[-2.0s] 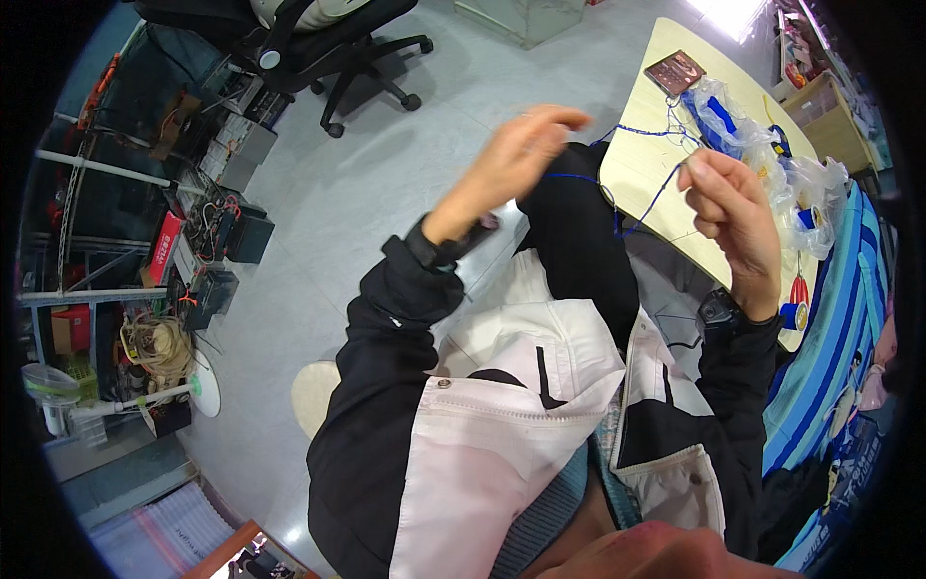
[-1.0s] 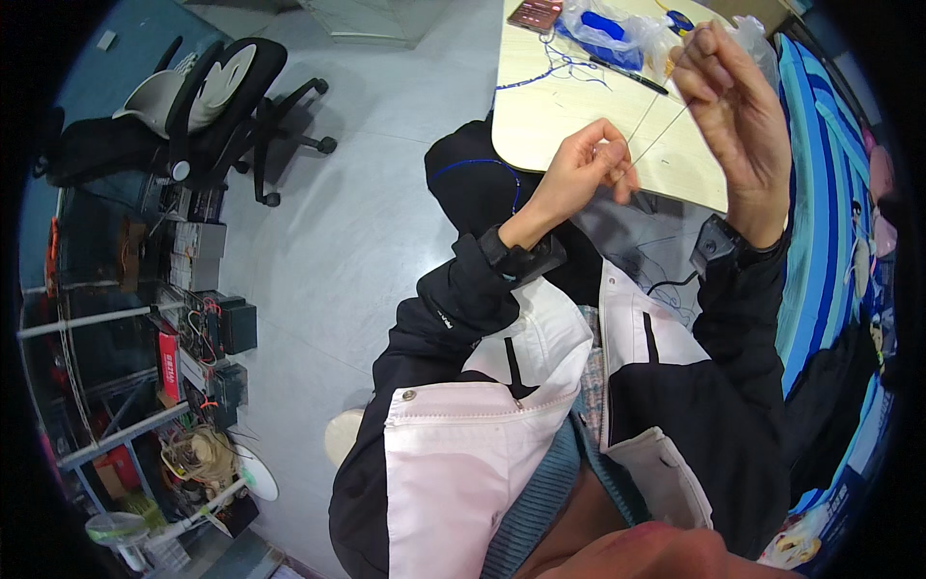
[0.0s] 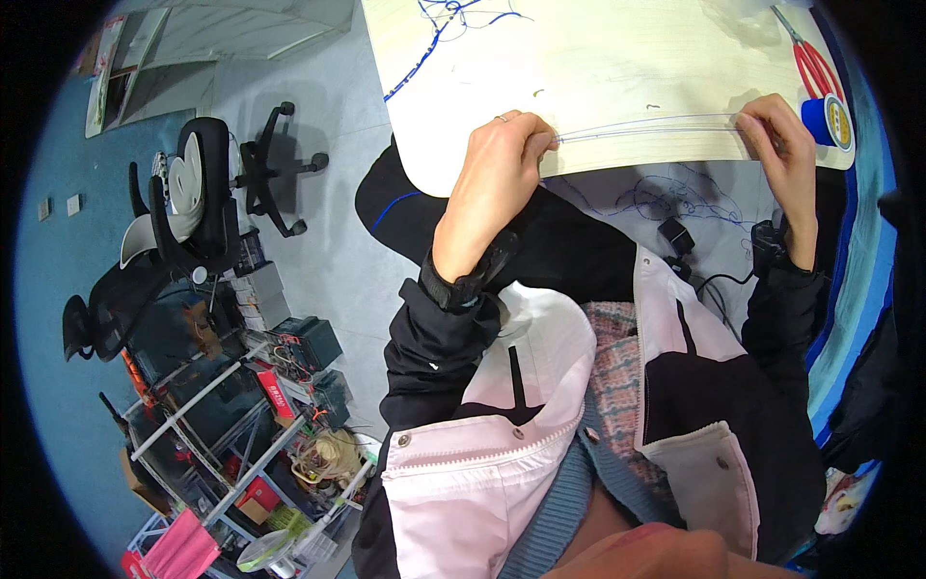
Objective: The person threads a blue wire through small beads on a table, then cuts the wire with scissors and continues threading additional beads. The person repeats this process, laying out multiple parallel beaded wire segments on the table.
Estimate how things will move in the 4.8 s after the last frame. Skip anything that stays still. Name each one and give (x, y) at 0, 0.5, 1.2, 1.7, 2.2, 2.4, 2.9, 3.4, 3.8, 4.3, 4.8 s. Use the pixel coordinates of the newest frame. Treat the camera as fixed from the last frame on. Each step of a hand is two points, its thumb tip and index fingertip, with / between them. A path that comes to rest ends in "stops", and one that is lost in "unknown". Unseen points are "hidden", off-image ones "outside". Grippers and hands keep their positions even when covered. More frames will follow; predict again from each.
blue beaded cord: (558, 139) (560, 140) (557, 143) (510, 176) (519, 191) (553, 151) (556, 141) (567, 141) (566, 137) (573, 130) (568, 138)
left hand: (545, 138)/(545, 141) (549, 136)/(543, 141) (544, 137)/(543, 142) (547, 119)/(552, 131) (550, 125)/(554, 138) (548, 136)/(549, 146) (542, 135)/(544, 144) (549, 135)/(552, 143) (554, 131)/(553, 136) (563, 126)/(563, 133) (557, 135)/(553, 141)
right hand: (744, 120)/(746, 118) (766, 119)/(769, 112) (773, 123)/(779, 109) (547, 176)/(531, 170) (519, 220)/(516, 225) (644, 170)/(643, 150) (761, 115)/(767, 113) stops

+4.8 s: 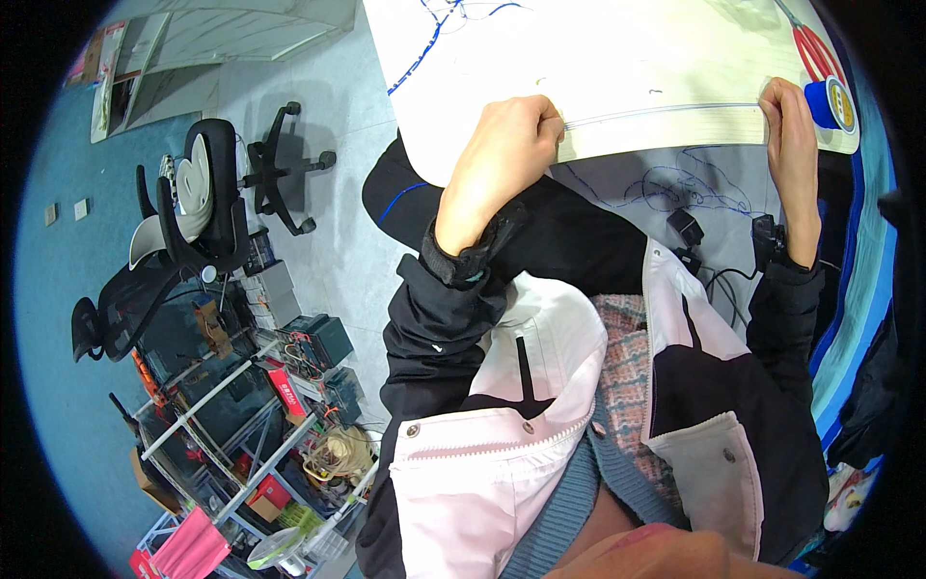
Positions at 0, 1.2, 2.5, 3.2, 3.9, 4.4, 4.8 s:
blue beaded cord: (566, 126) (548, 146) (550, 144) (562, 129) stops
right hand: (765, 99)/(769, 97) (643, 168)/(636, 150) (718, 100)/(727, 93) (747, 105)/(751, 99) (744, 104)/(751, 99) (741, 102)/(750, 102) (761, 97)/(767, 98)

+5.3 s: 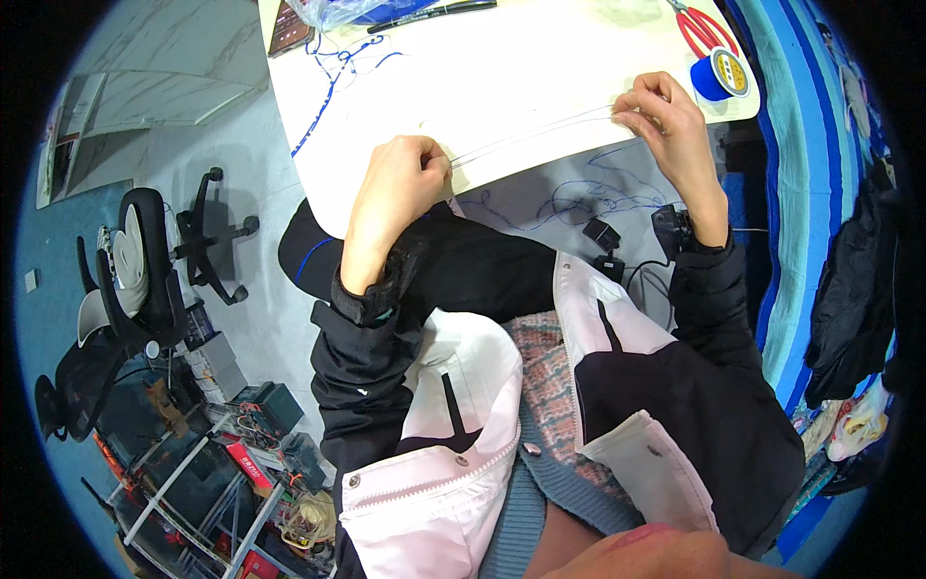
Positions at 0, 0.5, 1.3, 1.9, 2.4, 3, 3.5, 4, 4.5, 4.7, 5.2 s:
left hand: (441, 161)/(436, 163) (438, 162)/(437, 167) (436, 162)/(439, 166) (438, 164)/(439, 167) (441, 162)/(437, 169) (438, 165)/(440, 169) (437, 164)/(440, 167) (437, 165)/(440, 168) (446, 163)/(444, 166) (448, 161)/(449, 166) (460, 176)/(470, 181)
right hand: (618, 120)/(624, 108) (634, 108)/(641, 101) (653, 95)/(660, 91) (614, 107)/(651, 105) (636, 101)/(661, 101) (637, 117)/(642, 107) (636, 109)/(646, 103) (641, 105)/(648, 102) (629, 117)/(631, 107) (527, 156)/(519, 132) (479, 160)/(475, 155)

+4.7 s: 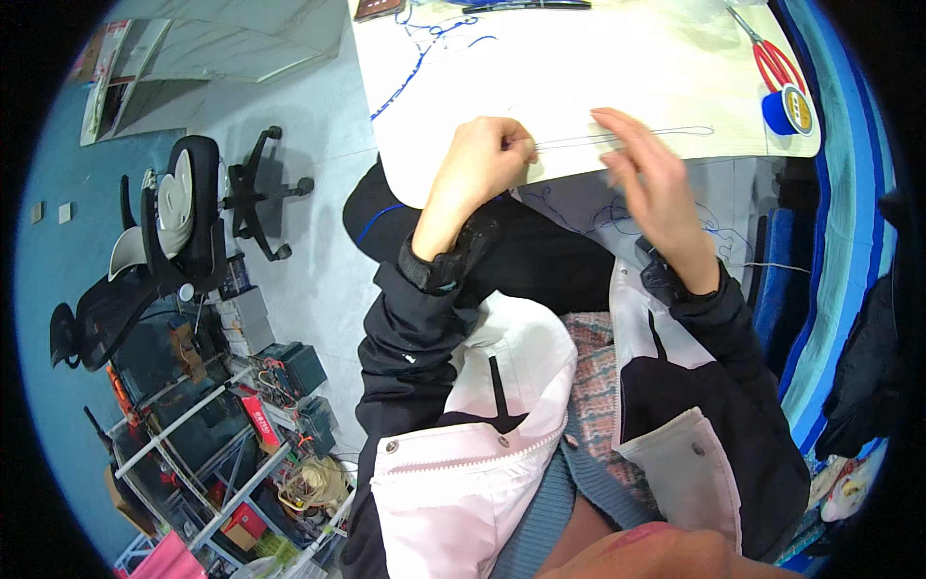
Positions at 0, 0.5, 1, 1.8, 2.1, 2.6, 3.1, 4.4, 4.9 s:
blue beaded cord: (535, 148) (536, 166) (474, 204) (392, 196) (391, 192) (449, 158) (462, 169) (454, 199) (406, 277)
left hand: (528, 147)/(528, 152) (544, 162)/(551, 169) (521, 166)/(541, 170) (360, 78)/(396, 81) (308, 56)/(329, 52) (283, 49)/(292, 54) (269, 51)/(283, 48) (238, 81)/(248, 75) (395, 178)/(424, 171)
right hand: (608, 155)/(602, 130) (564, 150)/(561, 145) (540, 134)/(536, 133) (456, 187)/(444, 154) (413, 192)/(390, 153) (582, 212)/(559, 225) (591, 241)/(576, 248) (588, 292)/(573, 293) (486, 204)/(462, 191)

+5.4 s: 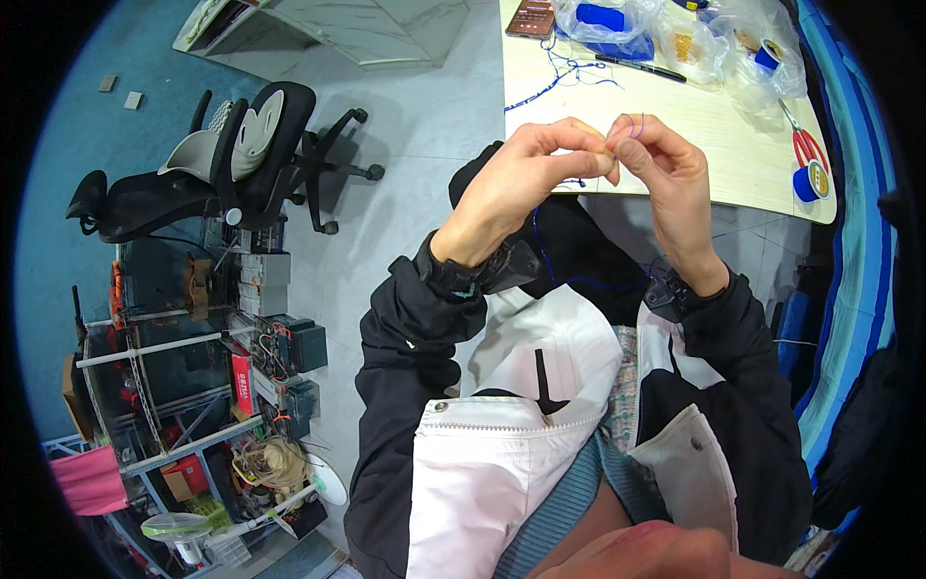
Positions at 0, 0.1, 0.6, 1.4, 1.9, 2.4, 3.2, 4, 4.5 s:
blue beaded cord: (537, 217) (536, 220) (586, 206) (580, 194) (536, 185) (548, 182) (551, 190) stops
left hand: (604, 163)/(613, 176) (604, 163)/(613, 175) (597, 185)/(607, 195) (562, 162)/(585, 164) (613, 206)/(622, 206) (583, 201)/(601, 202) (597, 222)/(614, 225) (590, 228)/(606, 238) (597, 227)/(613, 231)
right hand: (619, 147)/(614, 146) (617, 144)/(616, 146) (638, 143)/(631, 149) (612, 197)/(613, 193) (619, 166)/(615, 162) (614, 181)/(605, 162) (623, 200)/(622, 202) (624, 216)/(612, 211) (615, 218)/(611, 227)

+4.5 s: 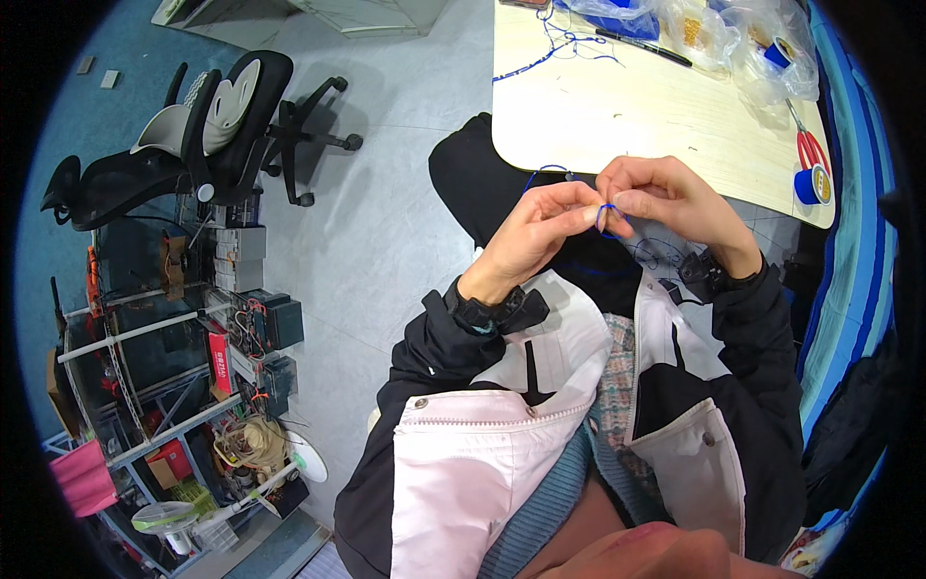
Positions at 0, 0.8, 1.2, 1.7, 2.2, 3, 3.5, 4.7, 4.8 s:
left hand: (597, 212)/(614, 217) (592, 208)/(602, 223) (588, 209)/(599, 222) (584, 210)/(604, 215) (589, 209)/(600, 222) (584, 207)/(596, 215) (594, 214)/(605, 223) (580, 206)/(590, 212) (580, 206)/(589, 212)
right hand: (617, 204)/(611, 213) (619, 197)/(617, 195) (624, 185)/(615, 185) (626, 208)/(629, 189) (625, 195)/(615, 202) (618, 227)/(604, 235) (612, 238)/(603, 235) (657, 184)/(654, 177) (667, 174)/(665, 170)

